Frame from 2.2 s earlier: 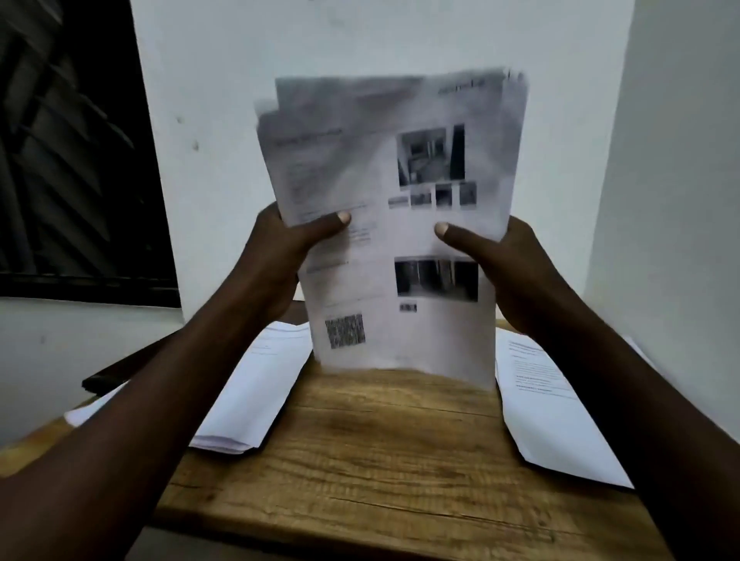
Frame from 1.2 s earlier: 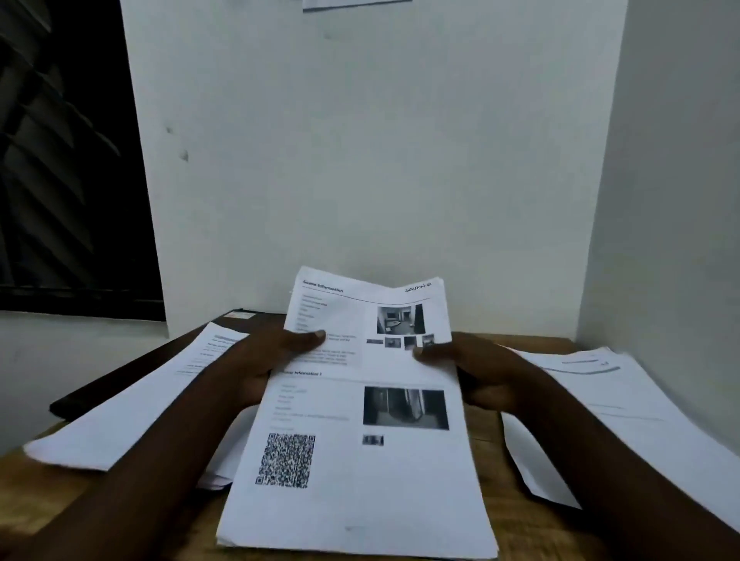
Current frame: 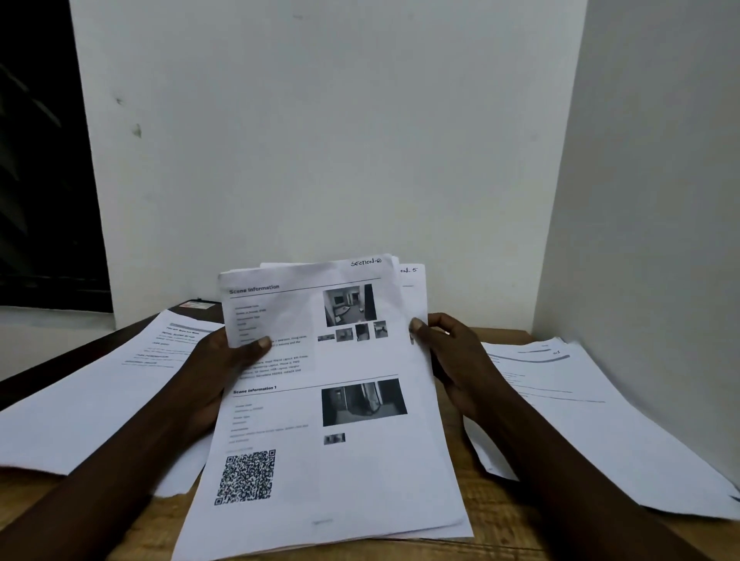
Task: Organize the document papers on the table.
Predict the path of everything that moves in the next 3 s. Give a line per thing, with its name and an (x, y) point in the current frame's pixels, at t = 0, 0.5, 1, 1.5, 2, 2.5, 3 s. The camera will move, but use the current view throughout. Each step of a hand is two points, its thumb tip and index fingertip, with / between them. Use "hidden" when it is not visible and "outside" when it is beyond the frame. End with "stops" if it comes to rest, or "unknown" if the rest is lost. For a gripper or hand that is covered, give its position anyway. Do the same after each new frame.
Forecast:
right hand: (409, 323)/(407, 327) (406, 313)/(402, 306) (398, 333)/(399, 335) (422, 315)/(422, 295) (394, 325)/(406, 333) (405, 308)/(400, 302) (401, 317)/(435, 337)

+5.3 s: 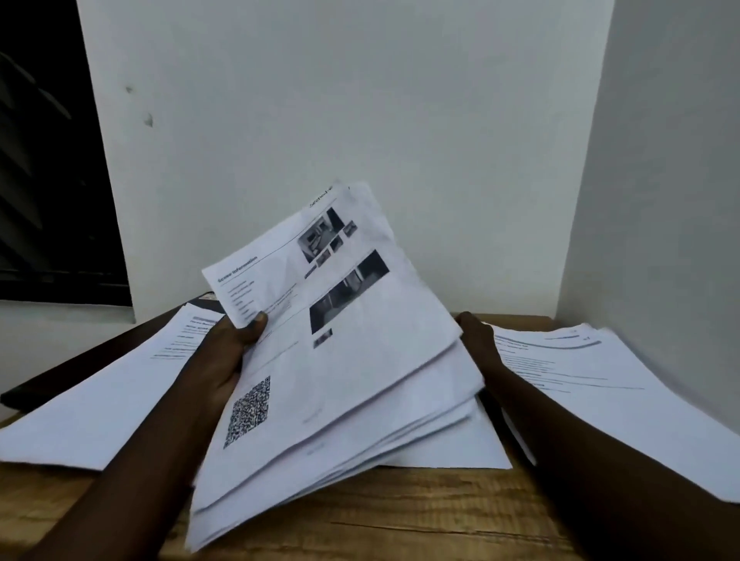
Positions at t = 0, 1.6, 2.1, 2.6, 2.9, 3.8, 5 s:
stack of papers with photos and QR codes: (318, 353) (340, 369) (325, 356) (279, 332) (334, 366) (341, 374) (338, 383)
single printed sheet: (451, 437) hidden (462, 459) (462, 459) hidden hidden hidden
sheet with small square photo and QR code: hidden hidden (456, 305) (382, 397) (493, 457) stops
left hand: (280, 304)/(281, 295) (266, 325)/(265, 306) (255, 315)/(265, 297) (258, 310)/(270, 319) (266, 320)/(276, 298) (276, 325)/(281, 300) (282, 329)/(280, 307)
right hand: (451, 331)/(452, 333) (481, 285)/(462, 296) (503, 297)/(496, 306) (438, 349)/(427, 336) (442, 321)/(440, 323) (422, 312)/(424, 300) (479, 291)/(477, 294)

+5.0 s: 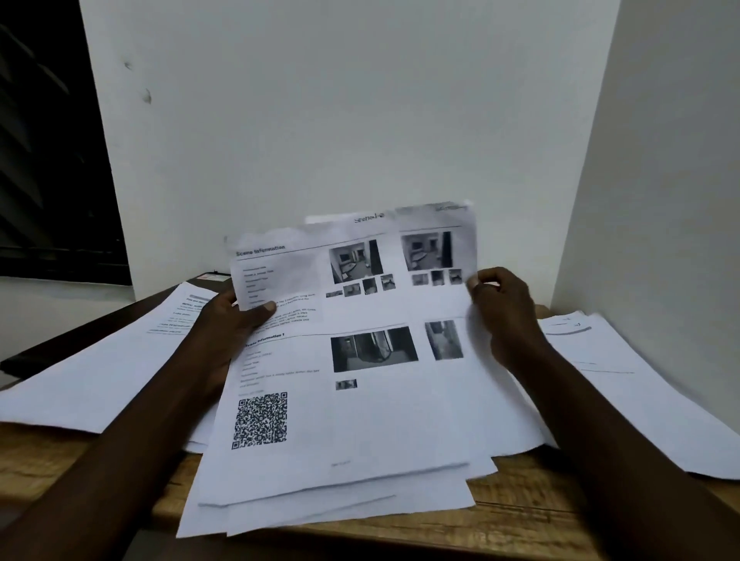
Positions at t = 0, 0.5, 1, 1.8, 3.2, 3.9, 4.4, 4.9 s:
stack of papers with photos and QR codes: (330, 361) (326, 353) (323, 346) (331, 348) (307, 323) (333, 362) (349, 348) (309, 311)
sheet with narrow photo and QR code: (445, 335) (401, 336) (477, 432) hidden hidden hidden hidden hidden
sheet with wide photo and QR code: hidden hidden hidden hidden (391, 394) (472, 425) stops
sheet with wide photo, thumbnail and QR code: hidden hidden hidden hidden hidden hidden (360, 321) (447, 282)
right hand: (473, 275)/(470, 277) (476, 304)/(472, 302) (428, 292)/(428, 304) (407, 306)/(401, 307) (432, 322)/(433, 313) (395, 320)/(400, 309) (429, 305)/(429, 288) (477, 313)/(468, 314)

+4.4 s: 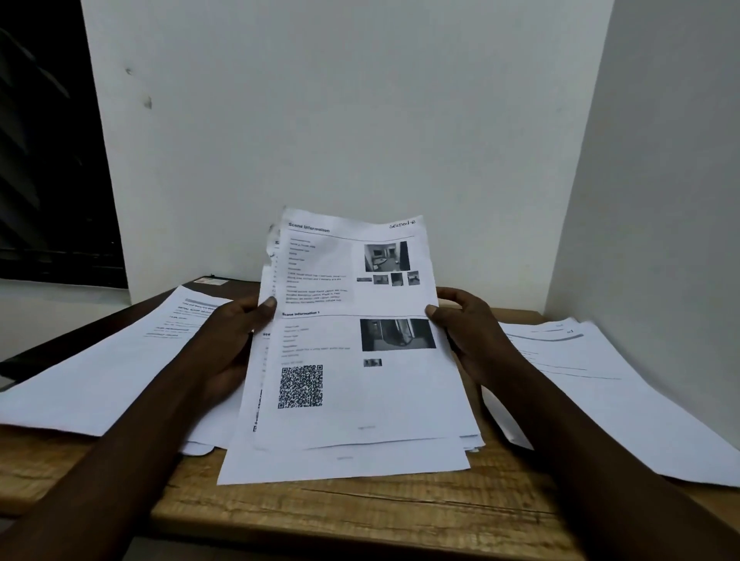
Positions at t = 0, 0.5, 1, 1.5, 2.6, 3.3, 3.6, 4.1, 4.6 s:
stack of papers with photos and QR codes: (345, 353) (302, 313) (271, 284) (367, 375) (364, 384) (444, 409) stops
stack of text pages with grey header: (592, 393) (592, 393) (592, 393) (592, 393) (592, 393) (571, 391) (570, 392) (572, 387) (577, 386)
sheet with wide photo, thumbnail and QR code: (356, 326) (442, 288) (362, 376) hidden hidden hidden hidden hidden hidden
right hand: (424, 310)/(423, 294) (471, 319)/(462, 320) (421, 339)/(427, 348) (447, 301)/(451, 329) (423, 339)/(435, 330) (625, 325)/(610, 332) (630, 320)/(611, 337) (632, 316)/(616, 326) (630, 324)/(626, 326)

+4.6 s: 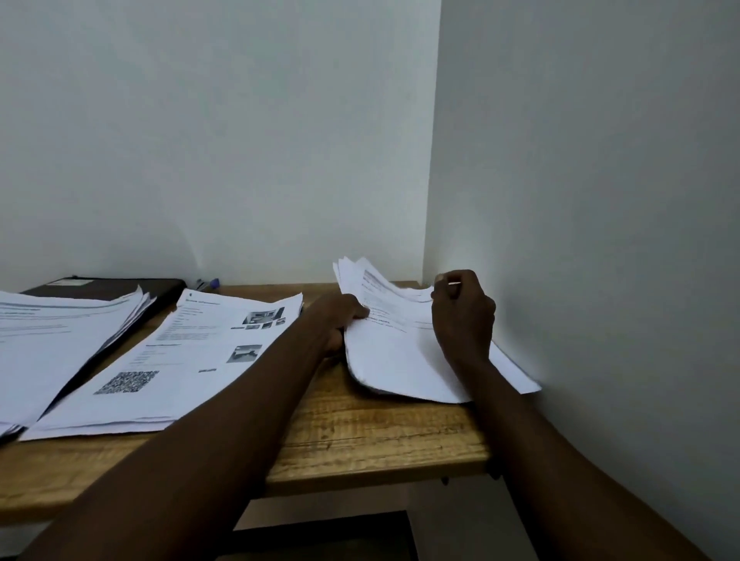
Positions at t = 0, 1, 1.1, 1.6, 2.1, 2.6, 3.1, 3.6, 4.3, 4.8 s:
stack of text pages with grey header: (416, 338) (368, 235) (367, 232) (283, 311) (291, 325) (294, 328) (291, 333) (288, 330) (283, 331) (280, 330)
left hand: (363, 320)/(369, 311) (320, 220)/(316, 202) (320, 218)/(318, 202) (220, 269)/(238, 261) (235, 283)/(241, 272) (242, 281)/(241, 274) (230, 290)/(241, 274) (224, 285)/(234, 271) stops
right hand: (444, 278)/(444, 281) (404, 189)/(413, 179) (402, 181)/(408, 172) (316, 263)/(311, 265) (336, 275)/(331, 272) (336, 273)/(353, 275) (337, 266)/(352, 269) (364, 259)/(364, 247) (352, 257)/(359, 266) (374, 248)/(374, 256)

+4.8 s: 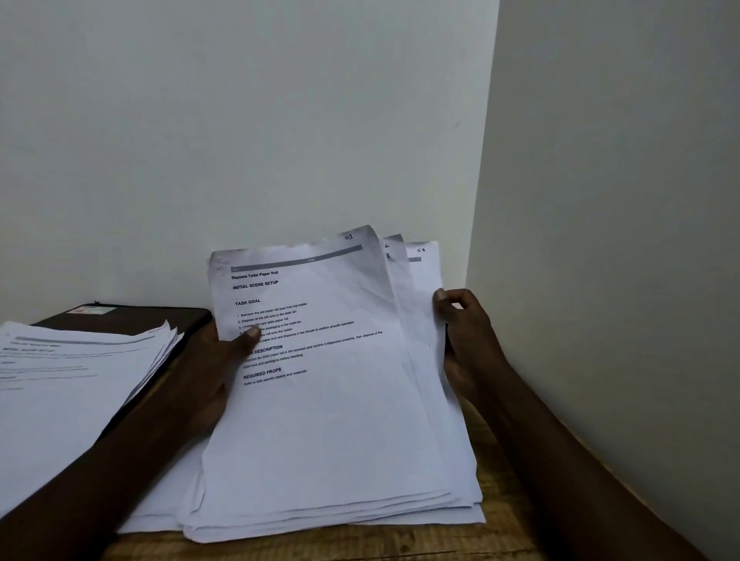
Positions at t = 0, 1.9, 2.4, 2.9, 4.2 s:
stack of text pages with grey header: (321, 379) hidden (264, 367) (286, 376) (303, 384)
single text sheet: (439, 370) (468, 401) (462, 428) (462, 428) hidden
single text sheet: hidden hidden (371, 448) (461, 354) (467, 402)
right hand: (434, 291)/(435, 301) (425, 370)/(460, 359) (373, 344)/(366, 357) (475, 327)/(481, 336) (375, 314)/(365, 330)

